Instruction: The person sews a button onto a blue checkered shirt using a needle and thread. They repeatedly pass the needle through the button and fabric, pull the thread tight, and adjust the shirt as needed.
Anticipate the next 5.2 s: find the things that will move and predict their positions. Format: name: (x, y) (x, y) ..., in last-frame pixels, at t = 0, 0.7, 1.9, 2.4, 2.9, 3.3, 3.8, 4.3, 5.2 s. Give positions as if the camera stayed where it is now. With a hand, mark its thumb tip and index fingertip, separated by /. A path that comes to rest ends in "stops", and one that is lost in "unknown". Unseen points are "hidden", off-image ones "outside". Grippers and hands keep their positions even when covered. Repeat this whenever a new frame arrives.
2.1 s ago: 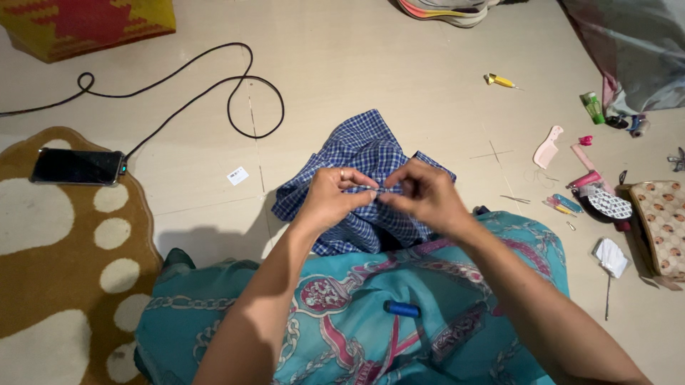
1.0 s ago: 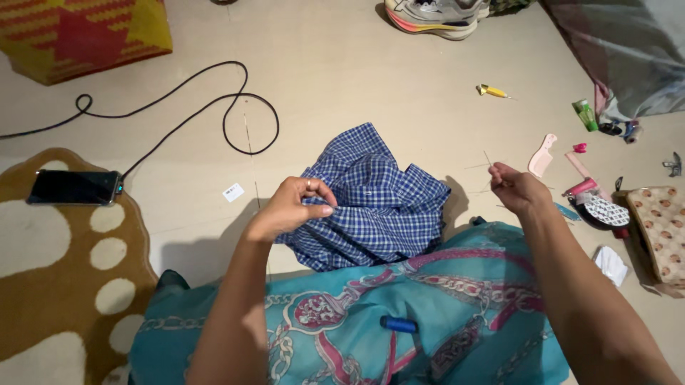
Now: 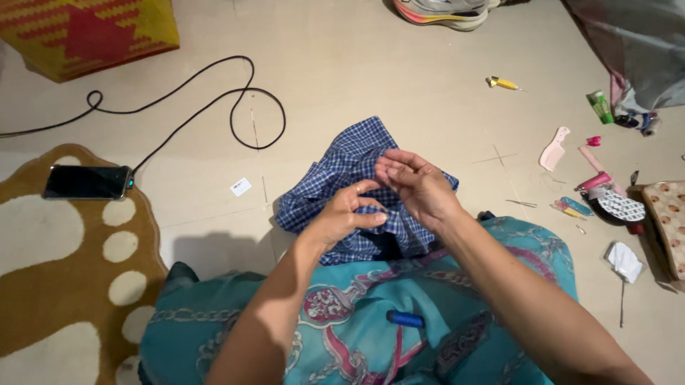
sewing needle with thread: (379, 164) (381, 160) (421, 163) (381, 210) (381, 215) (383, 213) (434, 162) (384, 208) (381, 214)
left hand: (384, 218)/(385, 185) (379, 220)/(381, 213) (373, 218)/(373, 209) (373, 219)/(373, 213) (374, 219)/(373, 211) (376, 220)/(377, 212) (372, 224)/(374, 218) (377, 221)/(377, 216) (373, 217)/(373, 210)
right hand: (395, 166)/(388, 153) (395, 162)/(391, 154) (435, 161)/(427, 156) (387, 212)/(383, 210) (390, 221)/(384, 220) (391, 220)/(386, 219) (438, 166)/(439, 162) (391, 205)/(387, 209) (391, 221)/(385, 220)

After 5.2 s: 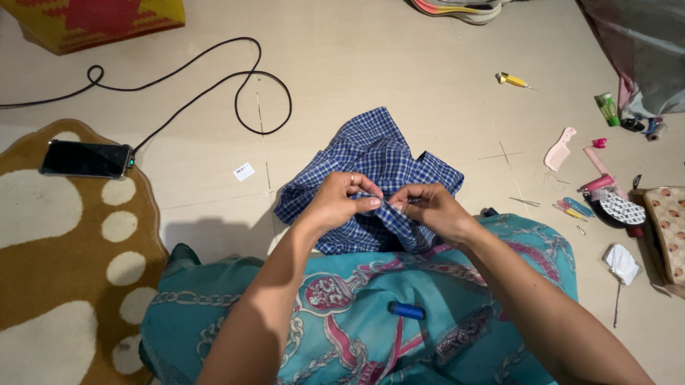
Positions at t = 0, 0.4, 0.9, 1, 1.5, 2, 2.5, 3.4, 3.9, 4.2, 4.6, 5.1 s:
right hand: (396, 208)/(390, 208) (395, 207)/(389, 207) (395, 207)/(388, 205) (395, 206)/(389, 206) (395, 207)/(389, 206) (398, 207)/(390, 206) (397, 204)/(393, 205) (399, 202)/(394, 200) (399, 201)/(395, 201) (402, 208)/(396, 207) (403, 213)/(397, 211) (408, 216)/(398, 209)

